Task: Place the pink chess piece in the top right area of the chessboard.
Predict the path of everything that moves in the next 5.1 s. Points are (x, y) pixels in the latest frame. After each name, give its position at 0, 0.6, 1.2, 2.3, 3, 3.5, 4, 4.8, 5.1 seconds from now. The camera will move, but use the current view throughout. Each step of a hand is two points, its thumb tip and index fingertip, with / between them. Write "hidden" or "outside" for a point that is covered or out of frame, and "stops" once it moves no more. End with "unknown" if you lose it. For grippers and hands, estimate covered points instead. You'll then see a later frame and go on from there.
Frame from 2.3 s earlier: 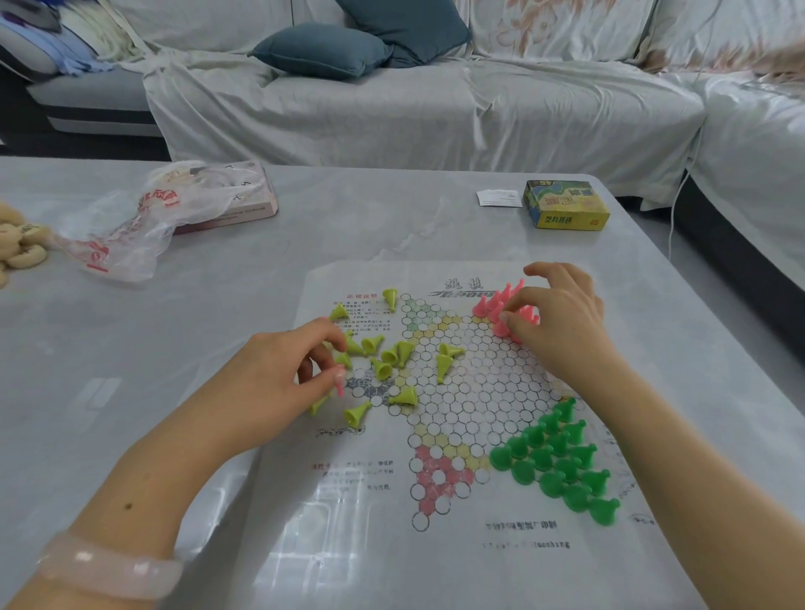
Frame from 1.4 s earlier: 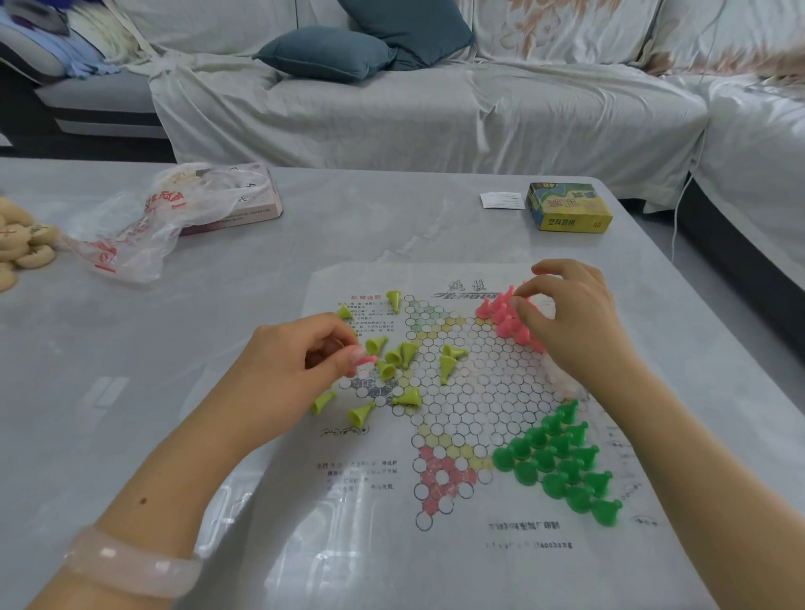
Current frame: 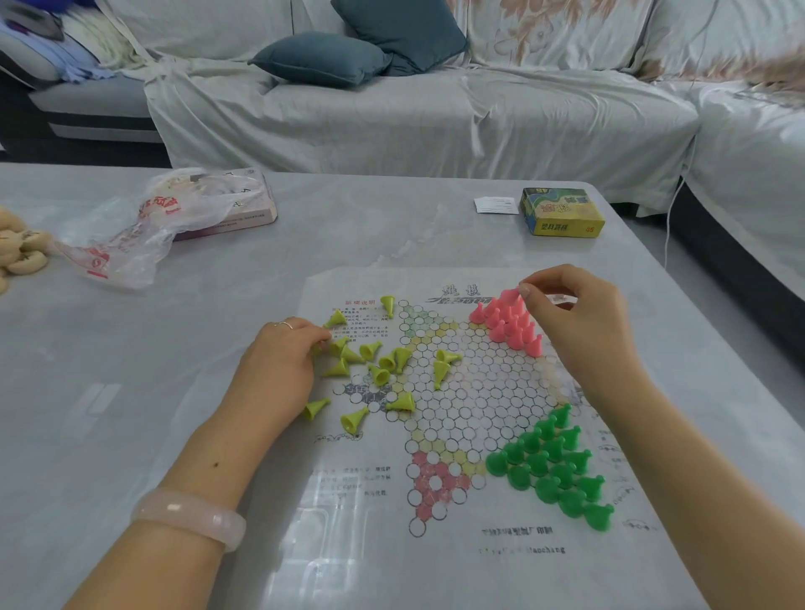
pink cone chess piece: hidden (313, 331) (320, 333) (370, 335) (441, 299) (464, 316) stops
left hand: (293, 348)/(326, 333) (312, 324)/(320, 324) (322, 324)/(328, 325) (378, 333)/(352, 332) (381, 335)/(357, 346) (361, 337)/(367, 341) (357, 336)/(366, 338) (358, 333)/(367, 337) (431, 403)/(436, 344)
right hand: (522, 283)/(518, 282) (482, 310)/(482, 307) (479, 314)/(479, 310) (470, 289)/(468, 290) (446, 290)/(442, 288) (461, 303)/(463, 297) (461, 307)/(464, 301) (466, 299)/(459, 291) (430, 352)/(409, 320)

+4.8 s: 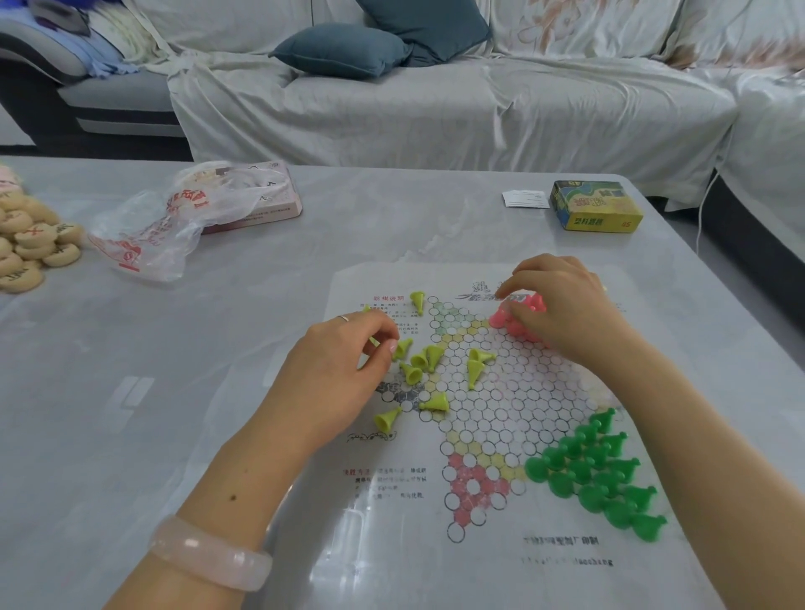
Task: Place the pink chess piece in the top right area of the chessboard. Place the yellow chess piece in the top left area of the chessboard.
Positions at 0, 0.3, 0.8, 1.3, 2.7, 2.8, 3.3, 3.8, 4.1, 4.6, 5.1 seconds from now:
yellow cone chess piece: hidden hidden hidden hidden (373, 360) (388, 356) (395, 366) (444, 326) (411, 344) (367, 381) (364, 384)
left hand: (393, 331)/(402, 335) (468, 405)/(472, 344) (369, 411)/(379, 368) (328, 426)/(325, 401) (319, 351)/(333, 369) (327, 363)/(346, 386) (347, 353)/(369, 373) (399, 377)/(407, 345) (366, 341)/(360, 351) (290, 327)/(297, 349) (297, 329)/(300, 351)
right hand: (501, 297)/(492, 288) (469, 352)/(445, 318) (386, 373)/(388, 328) (366, 430)/(332, 388) (380, 338)/(360, 342) (395, 328)/(384, 342) (381, 368)/(380, 365) (444, 326)/(439, 317) (414, 336)/(413, 336) (372, 373)/(368, 371) (368, 375)/(363, 374)

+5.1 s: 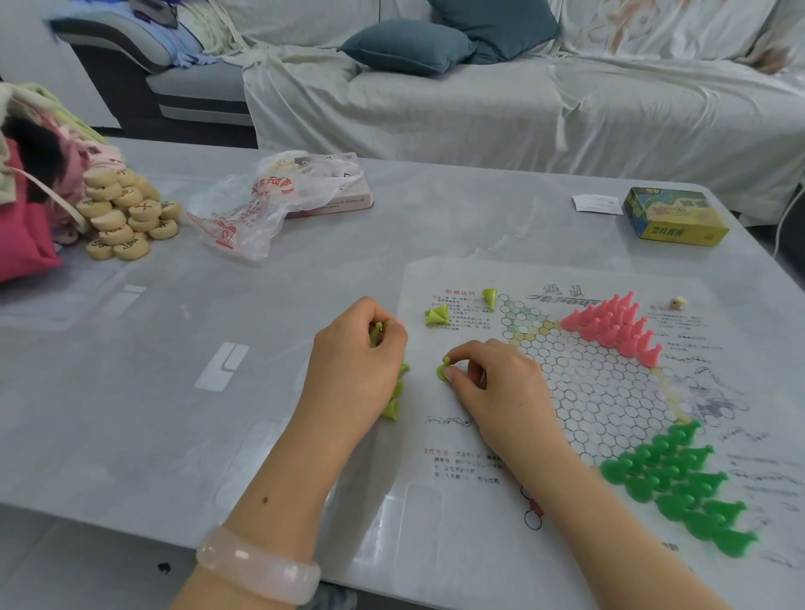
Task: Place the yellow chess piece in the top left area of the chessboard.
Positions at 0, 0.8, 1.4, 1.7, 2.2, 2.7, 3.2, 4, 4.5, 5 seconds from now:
yellow cone chess piece: (376, 332) (386, 337) (473, 320) (470, 358) (461, 365) stops
yellow cone chess piece: hidden hidden (398, 354) (401, 351) (407, 345) (412, 339) (454, 334) (483, 377) (463, 382) (463, 381)
left hand: (391, 312)/(393, 333) (406, 322)/(409, 340) (412, 327)/(427, 330) (381, 346)/(402, 322) (386, 341)/(395, 315) (420, 340)/(412, 307) (403, 335)/(421, 293) (386, 369)/(399, 365) (384, 363)/(396, 359) (389, 372)/(403, 361)
right hand: (445, 363)/(440, 362) (447, 361)/(443, 342) (475, 317)/(467, 307) (477, 343)/(467, 337) (463, 353)/(455, 347) (462, 333)/(449, 318) (454, 330)/(446, 326) (487, 366)/(479, 369) (465, 366)/(459, 364) (463, 372)/(459, 365)

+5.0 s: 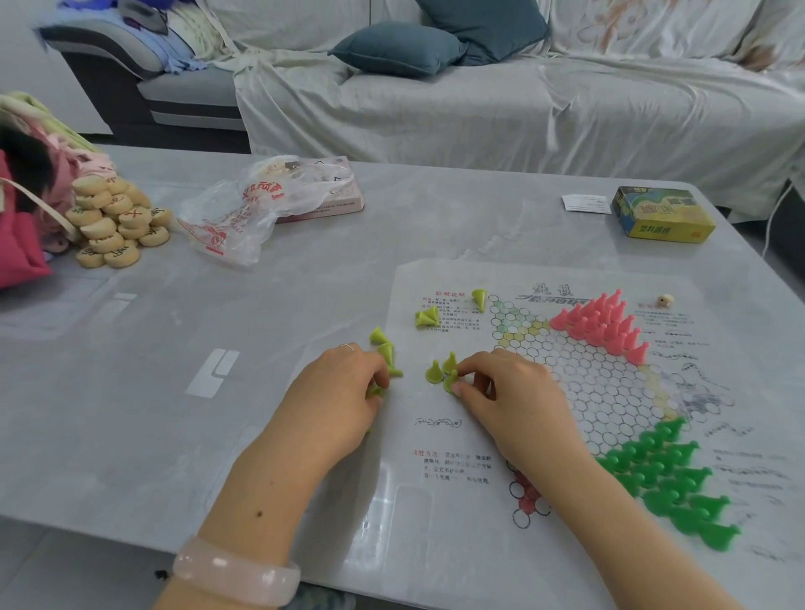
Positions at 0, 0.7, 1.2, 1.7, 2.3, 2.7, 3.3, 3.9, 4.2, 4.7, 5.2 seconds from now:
yellow cone chess piece: hidden (424, 334) (442, 368) (477, 357) (469, 360) stops
yellow cone chess piece: hidden (416, 349) (416, 351) (416, 353) (428, 344) (421, 338) (479, 326) (490, 355) (473, 373) stops
left hand: (379, 375)/(393, 363) (415, 326)/(431, 319) (442, 344)/(454, 340) (411, 324)/(440, 327) (422, 334)/(433, 328) (413, 328)/(427, 319) (391, 334)/(405, 324) (373, 369)/(388, 362) (376, 368)/(384, 366) (373, 357)/(380, 353) (374, 360)/(381, 359)
right hand: (452, 373)/(448, 366) (437, 347)/(422, 372) (450, 343)/(437, 343) (482, 346)/(476, 339) (474, 347)/(468, 343) (482, 330)/(472, 313) (482, 321)/(474, 315) (494, 346)/(487, 340) (481, 362)/(472, 358) (473, 362)/(465, 357) (475, 368)/(466, 354)

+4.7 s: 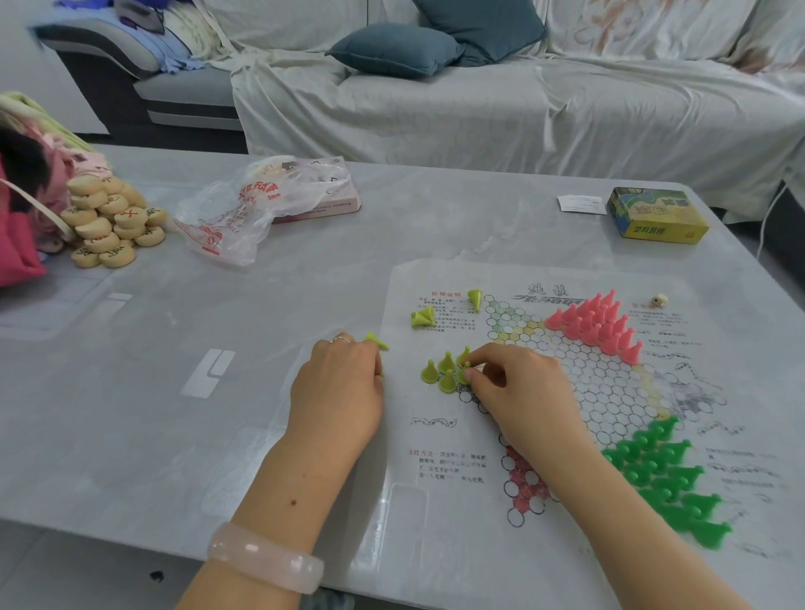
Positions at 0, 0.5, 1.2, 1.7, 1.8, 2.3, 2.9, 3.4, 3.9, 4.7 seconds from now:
yellow cone chess piece: hidden hidden (428, 346) (454, 341) (473, 332) (481, 366) (464, 392) (464, 393) (464, 394) hidden
yellow cone chess piece: hidden hidden hidden hidden (345, 382) (345, 382) (345, 382) (338, 383) (344, 386) (442, 357)
left hand: (368, 357)/(375, 353) (370, 360)/(376, 359) (432, 337)/(446, 336) (377, 322)/(386, 321) (324, 309)/(345, 299) (332, 367)/(363, 357) (339, 368)/(365, 365) (322, 375)/(355, 367) (336, 372)/(352, 371) (437, 352)/(438, 355)
right hand: (468, 362)/(460, 357) (470, 368)/(461, 354) (448, 356)/(428, 324) (456, 347)/(448, 340) (472, 337)/(467, 331) (481, 367)/(475, 364) (464, 381)/(460, 372) (464, 381)/(460, 370) (471, 386)/(466, 374) (437, 366)/(427, 355)

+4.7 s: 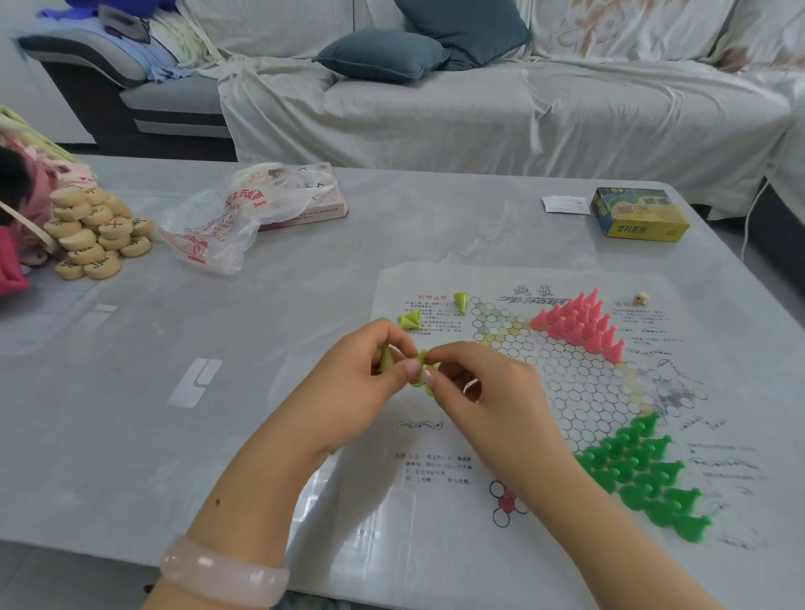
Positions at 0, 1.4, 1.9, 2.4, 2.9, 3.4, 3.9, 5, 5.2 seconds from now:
yellow cone chess piece: (424, 361) (464, 354) stops
yellow cone chess piece: (386, 361) (387, 336) (390, 341) (426, 352) (466, 328) (487, 351) (487, 356) (466, 371) (467, 370)
yellow cone chess piece: (337, 437) (337, 437) (337, 437) (337, 437) (337, 437) (341, 440) hidden (345, 361) (357, 358)
yellow cone chess piece: (301, 437) (301, 437) (301, 437) (301, 437) (301, 437) hidden hidden (327, 378) (343, 379)
left hand: (420, 355)/(422, 359) (393, 338)/(397, 330) (395, 341)/(402, 333) (429, 359)/(431, 348) (323, 341)/(338, 341) (372, 411)/(323, 376) (352, 363)/(341, 392) (351, 354)/(356, 343) (356, 358)/(365, 341)
right hand: (421, 369)/(411, 359) (474, 343)/(468, 339) (474, 342)/(468, 338) (436, 349)/(419, 338) (466, 326)/(462, 319) (488, 343)/(484, 335) (492, 349)/(485, 341) (471, 358)/(469, 349) (477, 360)/(475, 348)

